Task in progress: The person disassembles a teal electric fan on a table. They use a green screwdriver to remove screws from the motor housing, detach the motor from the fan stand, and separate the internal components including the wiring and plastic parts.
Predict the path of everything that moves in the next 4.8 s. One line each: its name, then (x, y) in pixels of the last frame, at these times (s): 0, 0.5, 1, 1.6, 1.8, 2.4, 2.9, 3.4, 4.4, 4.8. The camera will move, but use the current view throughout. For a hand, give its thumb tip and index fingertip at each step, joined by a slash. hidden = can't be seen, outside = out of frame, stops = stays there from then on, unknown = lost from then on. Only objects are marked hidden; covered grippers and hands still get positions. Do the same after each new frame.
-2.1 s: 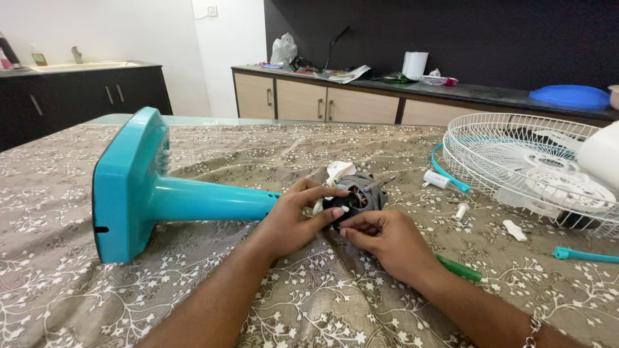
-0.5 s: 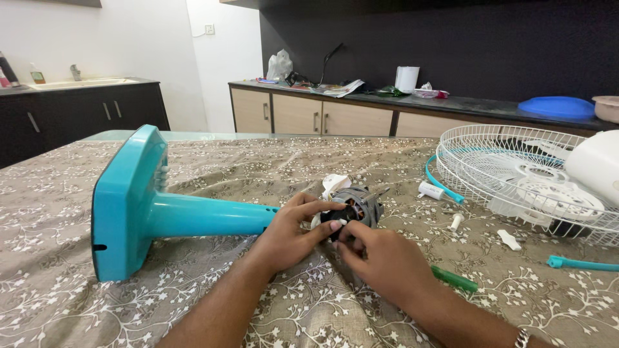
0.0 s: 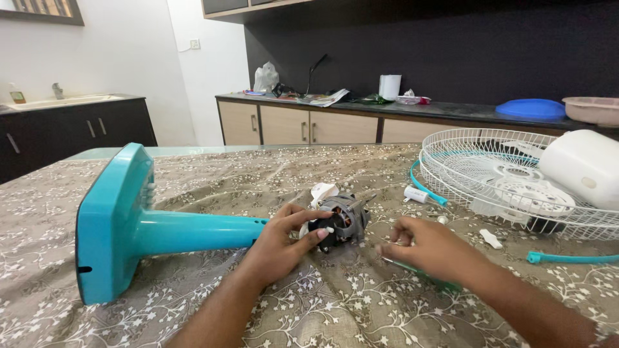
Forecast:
green screwdriver: (428, 276) (396, 252) (362, 209) (365, 249) (364, 246) (364, 248) (362, 246) (363, 247) (355, 256) (353, 257)
left hand: (325, 235)/(328, 215) (328, 237)/(331, 217) (325, 228)/(328, 210) (321, 227)/(322, 209) (321, 225)/(322, 208) (319, 223)/(321, 208) (317, 223)/(320, 209) stops
right hand: (378, 253)/(394, 250) (404, 254)/(397, 255) (367, 204)/(360, 204) (353, 249)/(370, 247) (351, 250)/(369, 247) (350, 251)/(367, 247) (348, 249)/(366, 247) (341, 252)/(353, 241) (342, 261)/(345, 250) (338, 258)/(348, 254)

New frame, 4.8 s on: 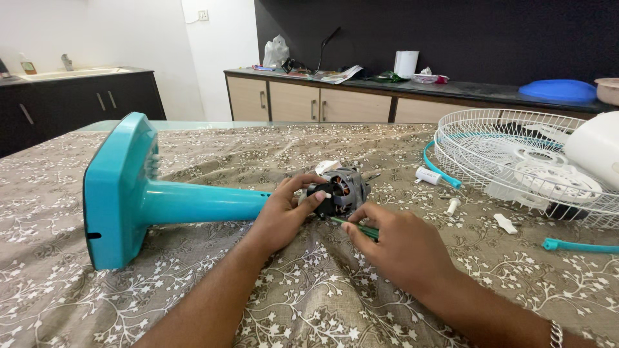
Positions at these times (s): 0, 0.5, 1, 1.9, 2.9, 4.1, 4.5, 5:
green screwdriver: (363, 229) (364, 229) (365, 233) (357, 237) (344, 231) hidden hidden hidden
left hand: (322, 195)/(325, 181) (323, 197)/(325, 183) (328, 201)/(327, 185) (327, 206)/(326, 189) stops
right hand: (347, 230)/(357, 227) (350, 231)/(366, 230) (355, 232)/(365, 235) (340, 236)/(354, 237) (339, 228)/(343, 240) (340, 233)/(345, 238) stops

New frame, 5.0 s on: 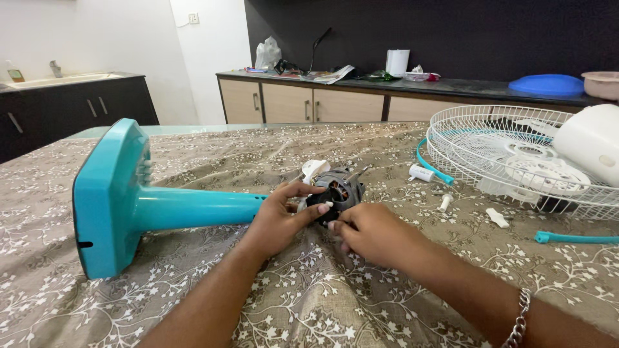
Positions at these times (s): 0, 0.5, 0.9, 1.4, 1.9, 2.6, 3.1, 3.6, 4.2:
green screwdriver: hidden hidden (371, 250) (371, 253) (376, 245) (357, 233) (353, 231) (378, 222) (406, 211)
right hand: (336, 231)/(338, 235) (338, 229)/(341, 230) (335, 229)/(335, 241) (332, 228)/(335, 233) (343, 226)/(345, 231) (339, 233)/(338, 225) (337, 233)/(338, 228) (336, 232)/(333, 233) (391, 210)/(387, 206)

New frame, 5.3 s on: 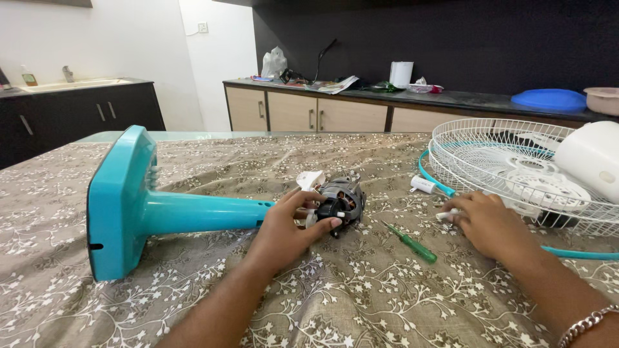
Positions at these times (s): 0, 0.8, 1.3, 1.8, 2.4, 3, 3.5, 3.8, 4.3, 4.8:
white plastic knob pin: (446, 216) (354, 208) (359, 216) (354, 213) stops
left hand: (340, 225)/(323, 201) (350, 222)/(339, 194) (345, 225)/(345, 203) (342, 224)/(340, 206) (336, 218)/(334, 197) (311, 216)/(314, 195) (309, 216)/(312, 199) stops
right hand: (451, 215)/(443, 209) (366, 199)/(359, 202) (356, 218)/(356, 208) (373, 209)/(365, 214) (371, 214)/(366, 215) (368, 206)/(368, 232) (368, 214)/(364, 213) (365, 223)/(364, 203) (365, 218)/(364, 207) (367, 218)/(364, 211)

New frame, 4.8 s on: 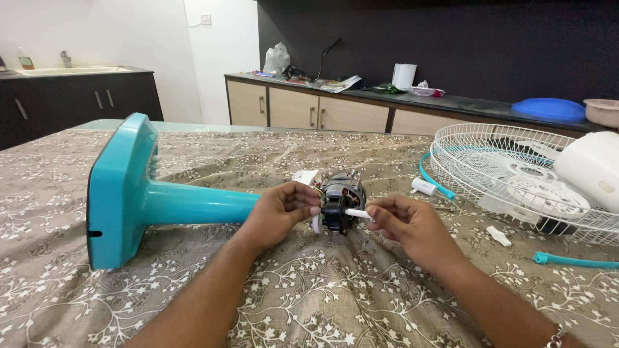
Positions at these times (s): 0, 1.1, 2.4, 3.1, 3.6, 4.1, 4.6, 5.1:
left hand: (315, 212)/(317, 201) (314, 214)/(316, 202) (313, 213)/(315, 201) (314, 213)/(316, 202) (313, 213)/(315, 202) (312, 215)/(315, 203) (317, 238)/(320, 206) (318, 215)/(318, 209)

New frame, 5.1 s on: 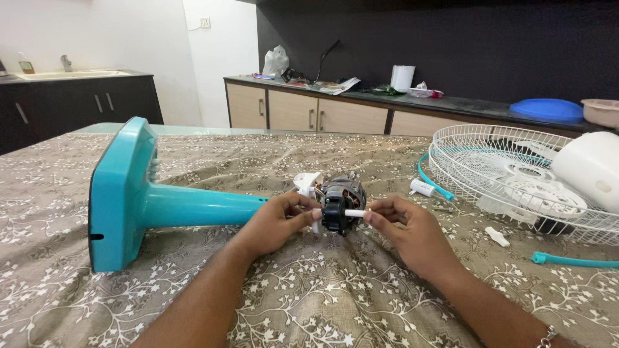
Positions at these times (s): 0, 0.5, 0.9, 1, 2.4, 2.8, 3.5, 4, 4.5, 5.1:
teal fan stand: (152, 204) (152, 204) (152, 204) (152, 204) (152, 204) (150, 206) (156, 199) (135, 200) (155, 194) (152, 195)
fan motor assembly: (340, 202) (340, 204) (339, 205) (339, 205) (343, 202) (341, 203) (336, 207) (346, 210) (369, 215) (364, 230)
white plastic knob pin: (356, 213) (358, 214) (357, 216) (357, 216) (363, 212) (361, 213) (363, 223) (376, 234) (408, 234) (406, 232)
left hand: (319, 217)/(319, 211) (316, 214)/(320, 211) (316, 217)/(317, 217) (316, 217)/(317, 217) (321, 214)/(320, 213) (229, 186)/(225, 203) (234, 186)/(223, 202) (213, 186)/(221, 189) (228, 196)/(235, 197) (229, 183)/(227, 185)
right hand: (367, 219)/(367, 211) (367, 223)/(363, 209) (368, 224)/(365, 212) (369, 225)/(365, 213) (384, 201)/(375, 203) (367, 173)/(381, 180) (323, 200)/(333, 181) (334, 206)/(337, 183) (359, 209)/(350, 183) (344, 217)/(338, 199)

